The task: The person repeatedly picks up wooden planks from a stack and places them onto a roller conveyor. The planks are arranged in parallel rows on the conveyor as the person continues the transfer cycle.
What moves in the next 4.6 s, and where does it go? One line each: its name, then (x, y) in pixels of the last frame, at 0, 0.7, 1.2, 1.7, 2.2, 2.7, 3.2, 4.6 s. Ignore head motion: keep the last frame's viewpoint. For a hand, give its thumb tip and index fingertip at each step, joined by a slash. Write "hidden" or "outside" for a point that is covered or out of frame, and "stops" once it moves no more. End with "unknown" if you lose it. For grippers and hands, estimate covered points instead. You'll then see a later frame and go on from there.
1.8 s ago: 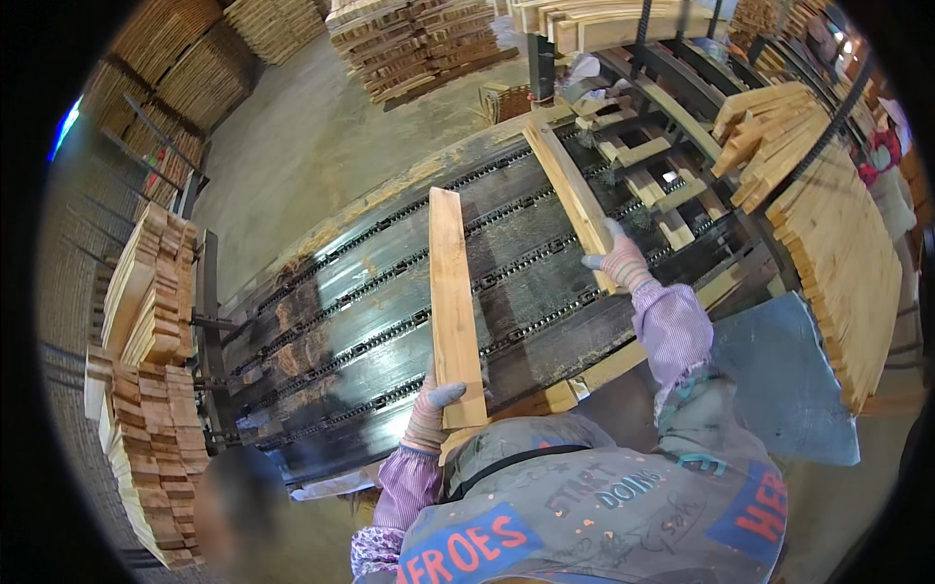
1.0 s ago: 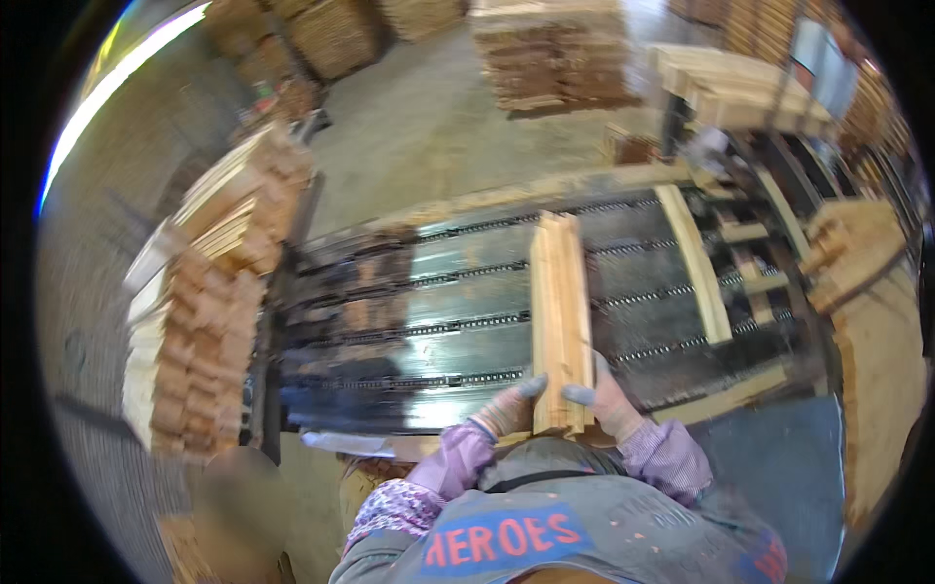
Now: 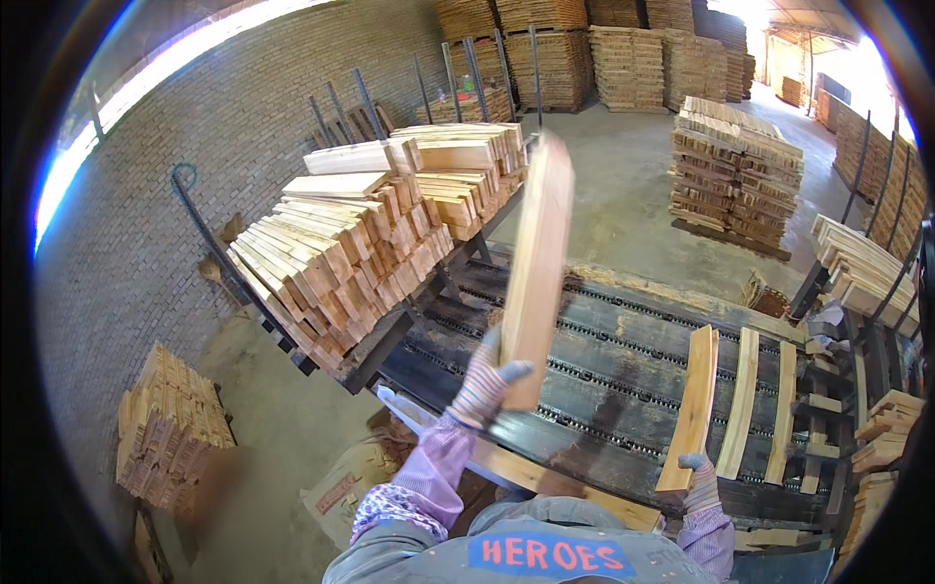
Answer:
pinkish wooden plank bundle: (536, 270) (306, 169) (308, 143) (318, 149) (374, 152) stops
curved yellow plank bundle: (692, 409) (724, 376) (743, 368) (751, 375) (756, 376) (793, 386) (567, 127) hidden
pale wooden plank bundle: (741, 401) (741, 401) (741, 401) (741, 401) (741, 401) (741, 401) (638, 365) (644, 368)
left hand: (533, 365)/(517, 317) (320, 151)/(320, 155) (320, 129)/(323, 137) (343, 127)/(340, 138) (468, 111)/(449, 93) (563, 187)/(567, 177) (616, 466)/(626, 434) (634, 422)/(636, 385)
right hand: (685, 462)/(675, 448) (711, 431)/(706, 408) (732, 422)/(725, 406) (743, 428)/(734, 408) (746, 436)/(740, 412) (775, 457)/(771, 426) (630, 200)/(644, 165) (648, 414)/(658, 408)

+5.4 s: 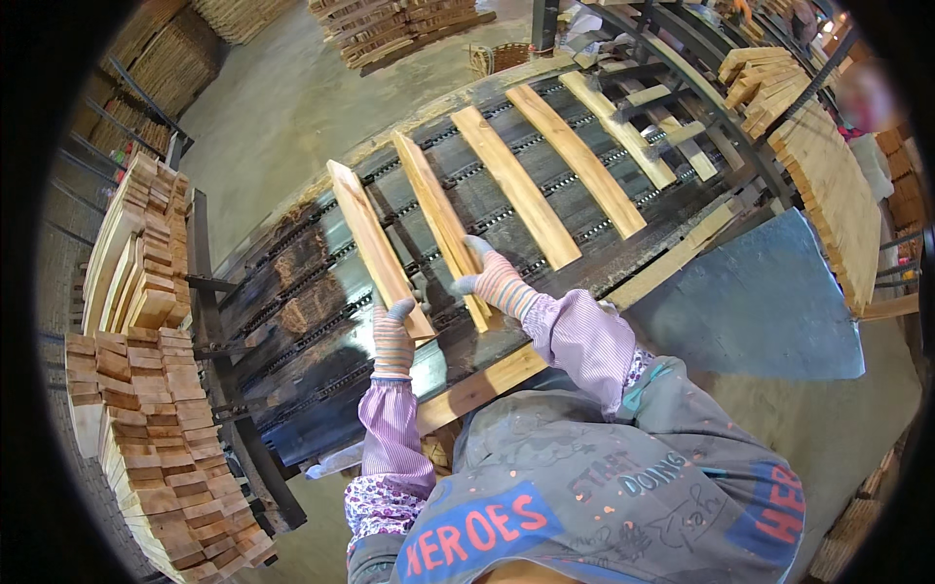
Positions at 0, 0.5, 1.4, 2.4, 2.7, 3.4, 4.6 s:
pale wooden plank bundle: (438, 226) (445, 219) (93, 272) (103, 272) (109, 248) (109, 248) hidden
tan wooden plank bundle: (378, 251) (364, 250) (336, 300) (364, 311) (347, 264) (375, 267) (351, 247)
left hand: (410, 301)/(397, 279) (430, 317)/(387, 300) (369, 360)/(354, 319) (385, 334)/(357, 313) (412, 331)/(367, 304) (402, 332)/(394, 300) (404, 313)/(353, 290)
right hand: (452, 291)/(465, 238) (473, 280)/(457, 241) (96, 277)/(105, 268) (95, 314)/(94, 273) (245, 211)/(227, 178) (402, 313)/(401, 282) (460, 295)/(465, 248)

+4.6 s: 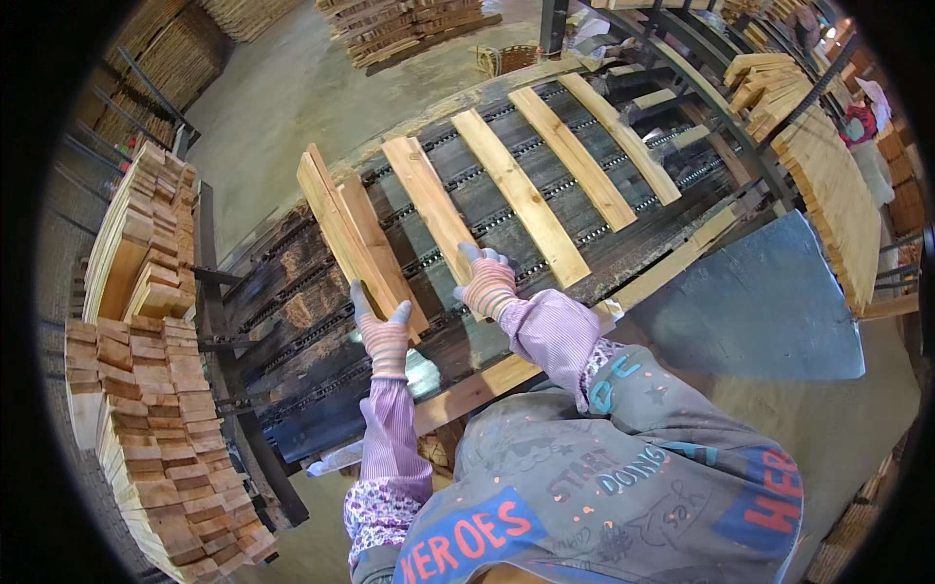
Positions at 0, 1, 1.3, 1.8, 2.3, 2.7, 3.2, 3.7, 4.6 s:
tan wooden plank bundle: (358, 241) (458, 234) (462, 241) (426, 265) (439, 238) (432, 249) (400, 270) (375, 315) (348, 321)
light yellow plank bundle: hidden (534, 180) (534, 180) (476, 185) (509, 185) (465, 204) (299, 185) (90, 277) (99, 255)
left hand: (406, 307)/(357, 282) (478, 306)/(453, 274) (450, 301)/(474, 292) (451, 321)/(445, 305) (493, 325)/(430, 289) (502, 327)/(440, 289) (464, 328)/(404, 316) (402, 344)/(379, 323) (398, 376)/(373, 354)
right hand: (461, 292)/(467, 247) (481, 282)/(484, 241) (482, 299)/(486, 250) (498, 268)/(505, 223) (531, 252)/(548, 203) (489, 273)/(494, 216) (367, 244)/(363, 184) (122, 281)/(100, 260) (127, 274)/(116, 272)

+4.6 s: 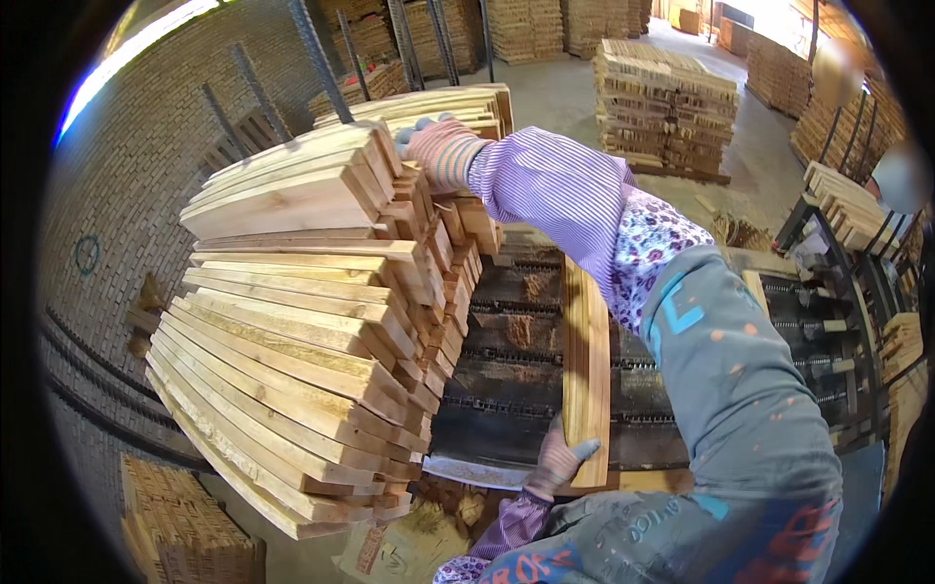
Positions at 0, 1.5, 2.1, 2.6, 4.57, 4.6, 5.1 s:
tan wooden plank bundle: (586, 372) (673, 342) (700, 325) (721, 363) (808, 351) (811, 351) (901, 245)
light yellow plank bundle: (416, 117) (497, 125) hidden hidden hidden hidden hidden
light wooden plank bundle: hidden (762, 343) (754, 361) (742, 362) (818, 356) (821, 355) (903, 256)
left hand: (600, 440)/(584, 411) (667, 433)/(664, 398) (702, 399)/(688, 363) (722, 423)/(708, 409) (827, 409)/(806, 386) (829, 409)/(809, 385) (880, 368)/(857, 325)
right hand: (422, 163)/(402, 149) (755, 395)/(780, 373) (767, 406)/(779, 388) (749, 393)/(748, 384) (822, 373)/(800, 361) (825, 374)/(801, 364) (912, 331)/(889, 270)

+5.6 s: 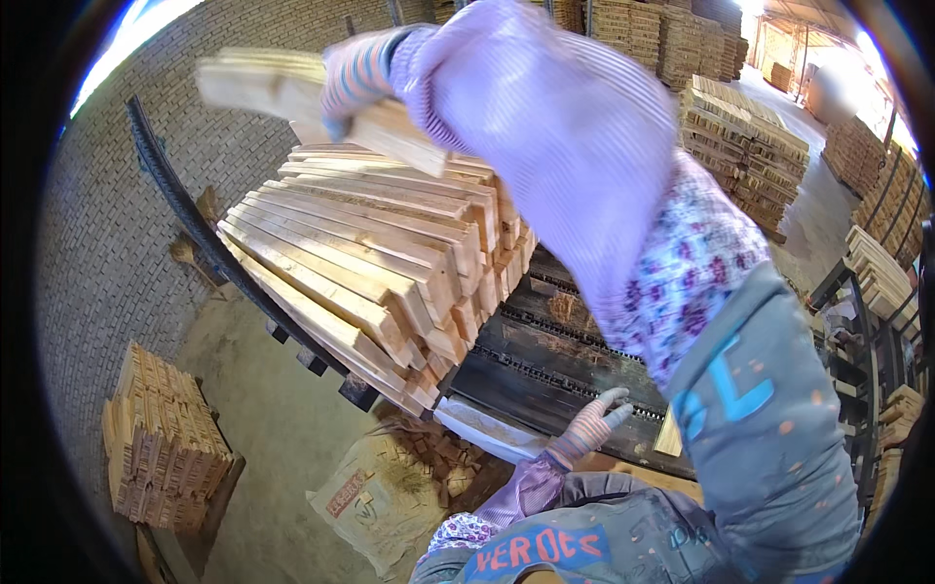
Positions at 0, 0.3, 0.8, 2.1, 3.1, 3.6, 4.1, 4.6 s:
tan wooden plank bundle: (310, 105) (307, 152) hidden hidden hidden hidden hidden hidden
light wooden plank bundle: (321, 85) (319, 135) hidden hidden hidden hidden hidden hidden
reddish tan plank bundle: hidden (655, 410) (666, 347) (655, 317) (732, 340) (720, 368) (729, 372) (726, 386)
curved pale plank bundle: hidden hidden hidden (755, 363) (752, 359) (736, 357) (771, 383) (755, 409)
left hand: (628, 410)/(626, 394) (611, 414)/(613, 402) (656, 417)/(643, 389) (627, 398)/(622, 355) (703, 397)/(704, 377) (704, 406)/(698, 391) (728, 421)/(716, 404) (724, 435)/(708, 423)
right hand: (347, 126)/(336, 63) (382, 195)/(357, 144) (556, 162)/(517, 86) (722, 431)/(756, 400) (732, 414)/(765, 385) (715, 410)/(743, 382) (770, 428)/(762, 405) (753, 438)/(731, 433)

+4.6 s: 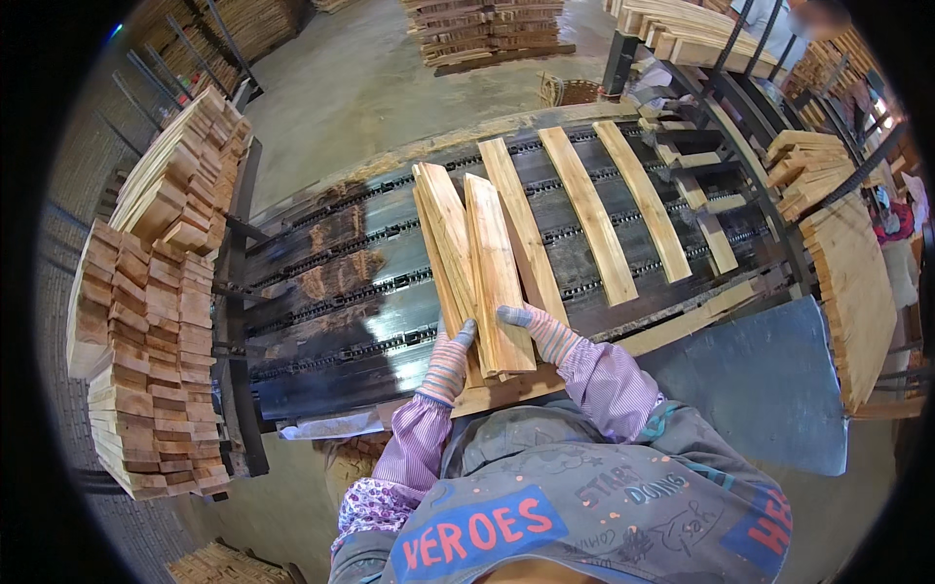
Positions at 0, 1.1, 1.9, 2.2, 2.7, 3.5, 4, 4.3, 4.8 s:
curved pale plank bundle: (497, 274) (528, 195) (176, 44) (98, 104) (142, 123) stops
orange-tan plank bundle: (526, 234) (526, 234) (427, 256) (421, 243) (386, 261) (402, 250) (435, 244) (495, 230) (554, 243)
yellow wooden plank bundle: hidden hidden hidden hidden hidden (473, 227) (518, 213) (561, 203) (617, 215)
right hand: (499, 310)/(489, 308) (578, 266)/(575, 223) (250, 81)/outside (138, 109)/(129, 63) (114, 227)/(111, 211) (479, 319)/(485, 261) (542, 304)/(555, 247) (599, 269)/(571, 242) (661, 293)/(617, 264)

